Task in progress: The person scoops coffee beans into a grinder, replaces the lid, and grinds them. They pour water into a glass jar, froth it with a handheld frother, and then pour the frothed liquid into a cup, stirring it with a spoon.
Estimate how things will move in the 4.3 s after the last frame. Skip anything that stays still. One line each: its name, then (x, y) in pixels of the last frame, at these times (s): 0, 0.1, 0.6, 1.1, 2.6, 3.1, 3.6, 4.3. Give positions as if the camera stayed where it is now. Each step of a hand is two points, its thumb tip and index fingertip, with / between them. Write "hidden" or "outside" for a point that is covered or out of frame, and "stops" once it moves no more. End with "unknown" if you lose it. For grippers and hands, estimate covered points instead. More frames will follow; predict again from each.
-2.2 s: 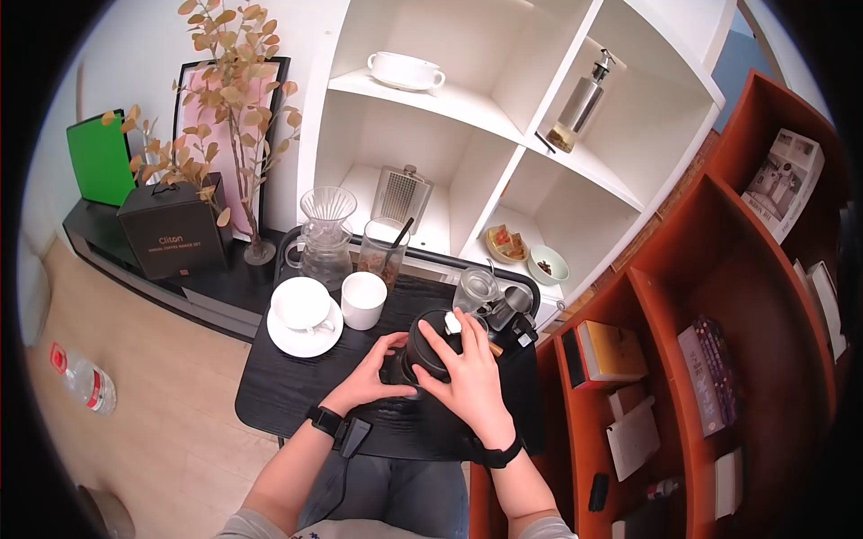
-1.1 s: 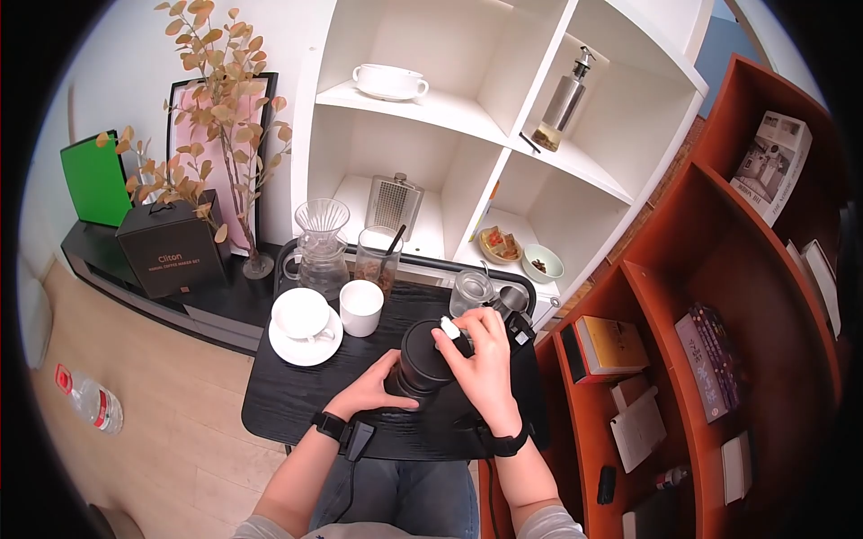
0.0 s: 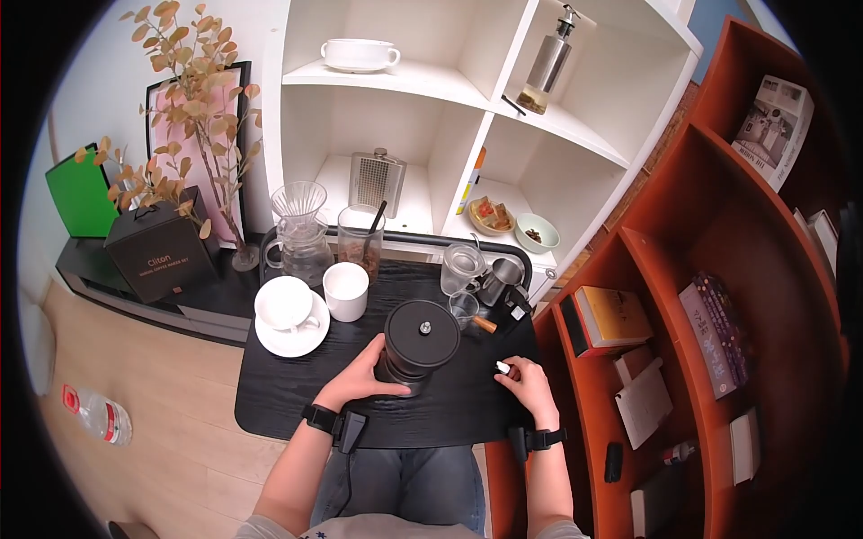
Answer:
right hand: (498, 377)/(505, 364) (506, 374)/(515, 356) (414, 371)/(458, 296) (412, 364)/(456, 291) (404, 366)/(456, 297) (406, 368)/(463, 290) (407, 368)/(453, 295) (406, 369)/(455, 295)

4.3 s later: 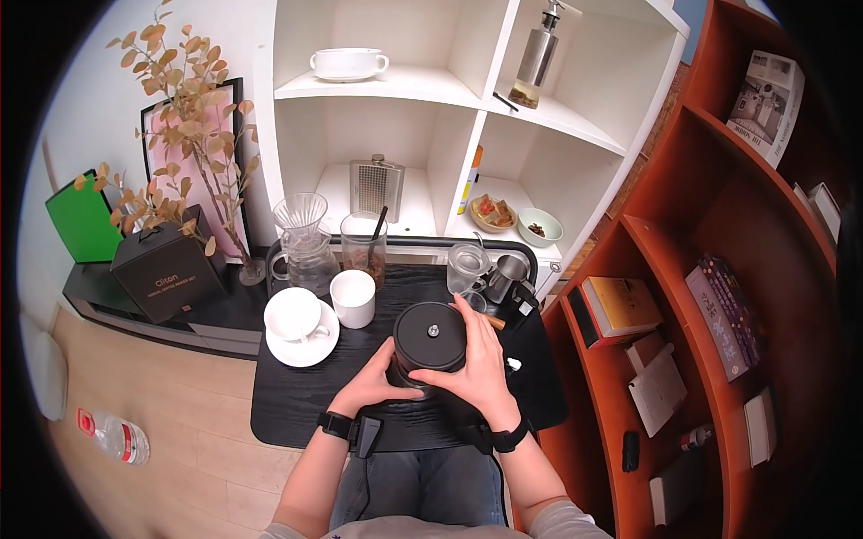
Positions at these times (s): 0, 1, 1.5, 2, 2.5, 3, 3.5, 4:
round black grinder lid: (430, 334) (430, 335) (430, 335) (423, 338) (419, 335) (421, 333) (525, 359) (499, 389)
right hand: (417, 371)/(459, 295) (413, 367)/(458, 285) (416, 370)/(450, 289) (430, 367)/(408, 294) (438, 370)/(410, 310) (441, 371)/(410, 306) (513, 396)/(532, 330) (482, 409)/(505, 360)

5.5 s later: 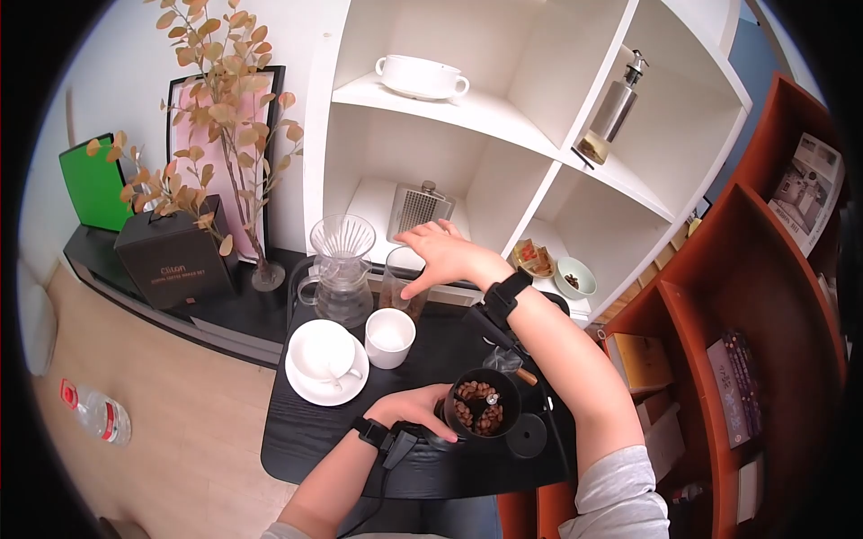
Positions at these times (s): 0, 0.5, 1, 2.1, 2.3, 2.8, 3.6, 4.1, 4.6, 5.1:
black manual coffee grinder: (479, 407) (478, 408) (479, 406) (469, 407) (464, 409) (464, 414) hidden hidden (457, 430) (468, 423)
clear coffee bean container: (403, 284) (403, 284) (434, 306) (457, 338) stops
long black scoop: (424, 272) (424, 272) (424, 272) (424, 272) (472, 330) (470, 337) (462, 336) (475, 327) (463, 339) (458, 337)
left hand: (456, 440)/(480, 399) (450, 442)/(478, 400) (455, 439)/(478, 401) (442, 445)/(472, 401) (438, 444)/(470, 398) (444, 439)/(467, 398) unknown
right hand: (407, 300)/(397, 238) (407, 293)/(410, 246) (439, 310)/(444, 263) (492, 308)/(492, 293) (484, 313)/(486, 310) (492, 317)/(489, 319) (479, 307)/(479, 313) (505, 300)/(506, 306) (483, 320)/(482, 323) (486, 299)/(485, 310)

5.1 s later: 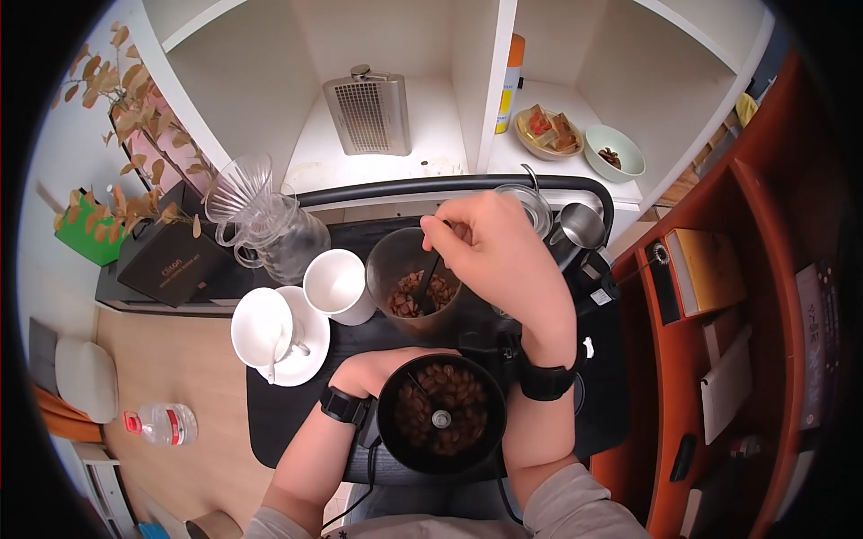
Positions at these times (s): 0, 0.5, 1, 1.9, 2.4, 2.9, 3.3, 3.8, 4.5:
long black scoop: (429, 274) (422, 263) (431, 266) (411, 273) (422, 266) (416, 256) (420, 275) (432, 259) (423, 281)
left hand: (402, 441)/(461, 358) (418, 416)/(466, 370) (412, 424)/(467, 370) (421, 417)/(470, 380) (427, 382)/(461, 379) (434, 380)/(465, 378) (434, 377)/(462, 381) (419, 418)/(470, 383) (425, 405)/(470, 384)
right hand: (430, 218)/(441, 234) (437, 235)/(441, 232) (435, 227)/(456, 233) (417, 249)/(417, 243) (419, 227)/(431, 240) (420, 215)/(425, 226) (416, 248)/(426, 251) (440, 210)/(446, 235) (439, 262)/(440, 262)

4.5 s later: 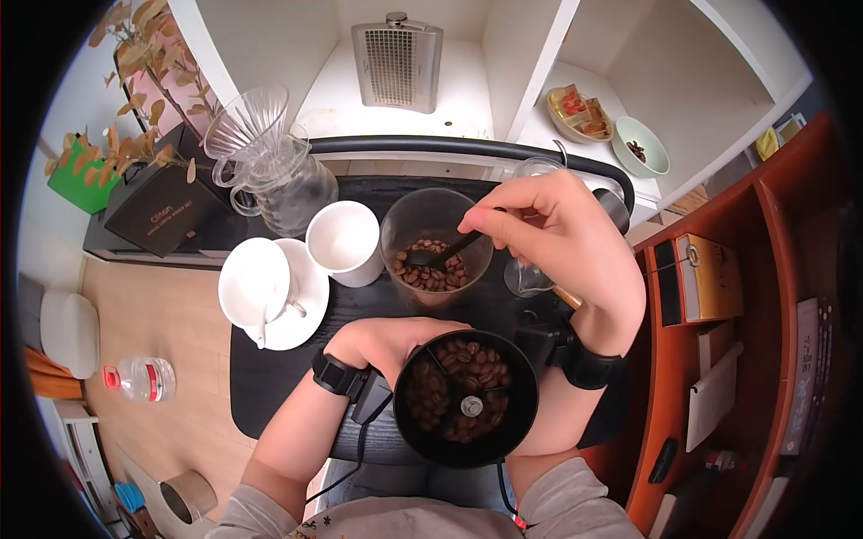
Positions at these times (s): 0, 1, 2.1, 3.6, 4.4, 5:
long black scoop: (458, 245) (463, 245) (457, 242) (482, 203) (491, 190) (501, 237)
right hand: (481, 226)/(478, 227) (471, 226)/(474, 219) (454, 207)/(460, 210) (539, 121)/(527, 157) (549, 128)/(524, 157) (568, 123)/(540, 170)

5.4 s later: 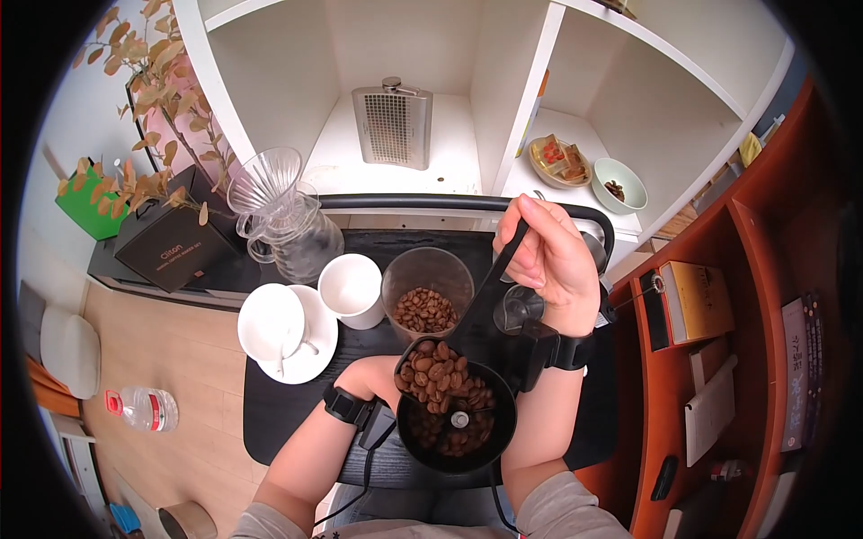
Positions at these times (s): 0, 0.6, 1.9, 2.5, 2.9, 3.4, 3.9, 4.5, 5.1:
black manual coffee grinder: (456, 418) (456, 418) (455, 418) (463, 404) (491, 392) (496, 408) (486, 389) stops
long black scoop: (481, 291) (489, 300) (500, 305) (523, 286) (536, 283) (539, 285) (553, 285) (544, 295) (544, 300)
left hand: (425, 423)/(475, 378) (429, 416)/(471, 383) (404, 430)/(471, 378) (436, 445)/(473, 359) (486, 416)/(473, 347) (485, 433)/(478, 359) (489, 421)/(467, 357) stops
right hand: (530, 193)/(506, 236) (539, 200)/(510, 246) (560, 202)/(531, 244) (591, 190)/(562, 227) (602, 186)/(577, 225) (605, 184)/(581, 227) (617, 188)/(593, 229) (615, 200)/(583, 238) (632, 206)/(595, 247)

